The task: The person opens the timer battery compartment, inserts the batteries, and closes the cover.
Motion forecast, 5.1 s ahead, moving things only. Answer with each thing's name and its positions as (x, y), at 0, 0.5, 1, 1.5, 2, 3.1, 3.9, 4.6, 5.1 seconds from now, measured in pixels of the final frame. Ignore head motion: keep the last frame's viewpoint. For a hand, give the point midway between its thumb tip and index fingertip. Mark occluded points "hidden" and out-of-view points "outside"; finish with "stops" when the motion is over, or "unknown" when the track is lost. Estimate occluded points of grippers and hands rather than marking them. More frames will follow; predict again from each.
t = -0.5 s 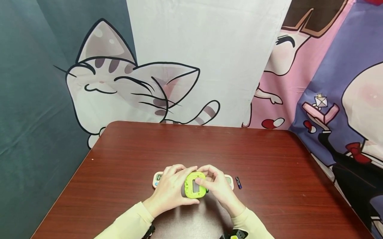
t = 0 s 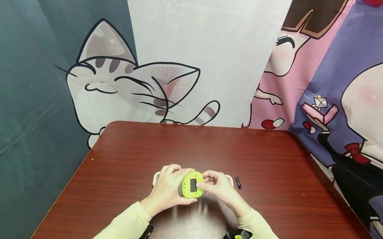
green battery cover: (200, 184) (201, 186) (201, 188) (202, 185) (204, 185) (204, 215) stops
right hand: (197, 184) (197, 186) (197, 187) (199, 180) (202, 182) (201, 211) (204, 186) (205, 189) (202, 188)

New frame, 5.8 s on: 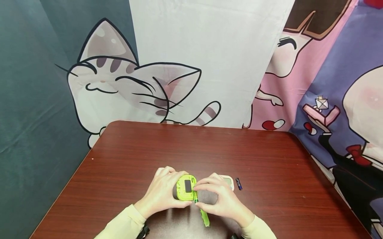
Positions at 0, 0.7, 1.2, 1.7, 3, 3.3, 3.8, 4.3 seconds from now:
green battery: (195, 197) (195, 196) (195, 192) (198, 194) (193, 186) stops
left hand: (189, 191) (189, 192) (190, 195) (194, 197) (189, 189) stops
right hand: (194, 198) (193, 199) (194, 193) (195, 197) (196, 205) (199, 211) stops

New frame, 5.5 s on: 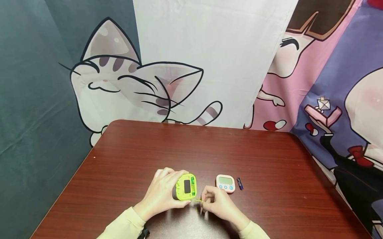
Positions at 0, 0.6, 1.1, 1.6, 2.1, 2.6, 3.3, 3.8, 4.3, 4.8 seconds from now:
green digital timer: (186, 187) (188, 189) (191, 194) (191, 194) (192, 195) (193, 194) (193, 187) stops
green battery cover: (199, 200) (200, 192) (200, 194) (199, 194) (200, 195) (201, 194) (201, 185) (202, 187) hidden hidden
left hand: (188, 189) (190, 192) (193, 197) (194, 197) (195, 197) (196, 196) (194, 190) (194, 188) (193, 186) (195, 190)
right hand: (202, 205) (200, 188) (198, 188) (198, 189) (198, 193) (198, 192) (200, 193) (202, 193) (201, 194) (199, 196)

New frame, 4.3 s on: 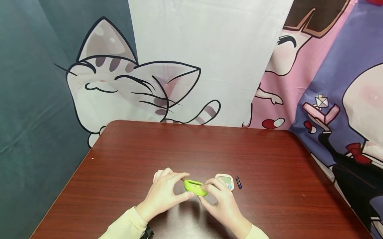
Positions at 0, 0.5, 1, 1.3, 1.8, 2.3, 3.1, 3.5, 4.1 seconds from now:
green digital timer: (195, 188) (195, 186) (197, 182) (198, 183) (199, 185) (201, 183) (198, 179) stops
left hand: (191, 186) (193, 190) (194, 188) (194, 187) (194, 188) (191, 187) (193, 179) (198, 180) (199, 184)
right hand: (199, 194) (198, 195) (197, 194) (201, 187) (200, 189) (201, 187) (208, 179) (218, 185) (219, 186)

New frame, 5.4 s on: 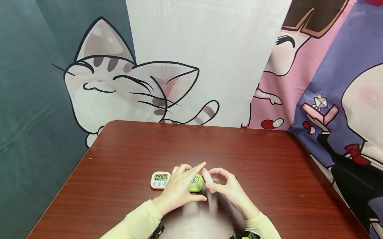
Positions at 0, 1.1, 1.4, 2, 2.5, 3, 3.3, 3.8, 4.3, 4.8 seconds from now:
pink digital timer: (208, 180) (199, 187) (199, 189) (200, 192) (199, 191) (197, 189) (197, 188) (197, 186) (198, 188) (200, 188)
pink battery cover: hidden (206, 186) (207, 188) (207, 192) (208, 191) (209, 190) (211, 191) (216, 203) (221, 213) (222, 212)
left hand: (206, 183) (205, 188) (204, 191) (205, 194) (205, 193) (203, 190) (203, 190) (203, 187) (203, 189) (204, 190)
right hand: (206, 180) (205, 184) (202, 188) (206, 196) (207, 194) (206, 187) (210, 186) (212, 200) (219, 210) (220, 204)

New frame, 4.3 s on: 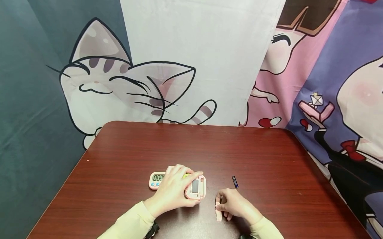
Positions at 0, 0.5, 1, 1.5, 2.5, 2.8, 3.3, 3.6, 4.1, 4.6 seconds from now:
pink digital timer: (196, 187) (197, 188) (195, 187) (195, 187) (195, 187) (195, 188) (196, 189) (197, 190) (198, 192) (199, 195)
black and blue battery: (235, 182) (235, 182) (235, 182) (235, 181) (222, 180) (214, 184) (205, 197) stops
left hand: (201, 188) (202, 190) (201, 189) (200, 189) (198, 188) (199, 191) (199, 191) (200, 193) (201, 194) (201, 199)
right hand: (217, 209) (218, 203) (232, 182) (231, 184) (220, 182) (212, 187) (203, 199) (202, 202) (202, 199) (202, 197)

